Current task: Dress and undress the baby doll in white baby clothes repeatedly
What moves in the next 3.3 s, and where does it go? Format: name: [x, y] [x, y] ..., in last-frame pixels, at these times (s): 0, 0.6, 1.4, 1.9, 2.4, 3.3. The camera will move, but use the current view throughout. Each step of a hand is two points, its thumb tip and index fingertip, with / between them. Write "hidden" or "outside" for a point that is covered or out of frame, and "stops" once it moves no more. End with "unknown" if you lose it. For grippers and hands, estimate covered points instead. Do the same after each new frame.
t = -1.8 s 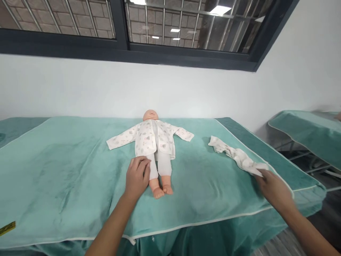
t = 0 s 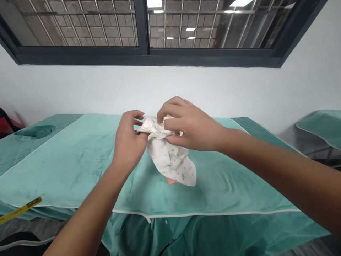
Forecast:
white patterned baby pants: [169, 151] [173, 156] [165, 182] [164, 177] [163, 183] [178, 189]
left hand: [144, 132]/[144, 117] [151, 125]/[154, 115] [172, 149]/[167, 166] [163, 149]/[166, 142] [163, 172]/[167, 163] [183, 169]/[180, 170]
right hand: [163, 136]/[168, 139] [161, 117]/[180, 125] [174, 133]/[174, 137] [166, 171]/[166, 170] [172, 160]/[166, 165] [187, 174]/[186, 177]

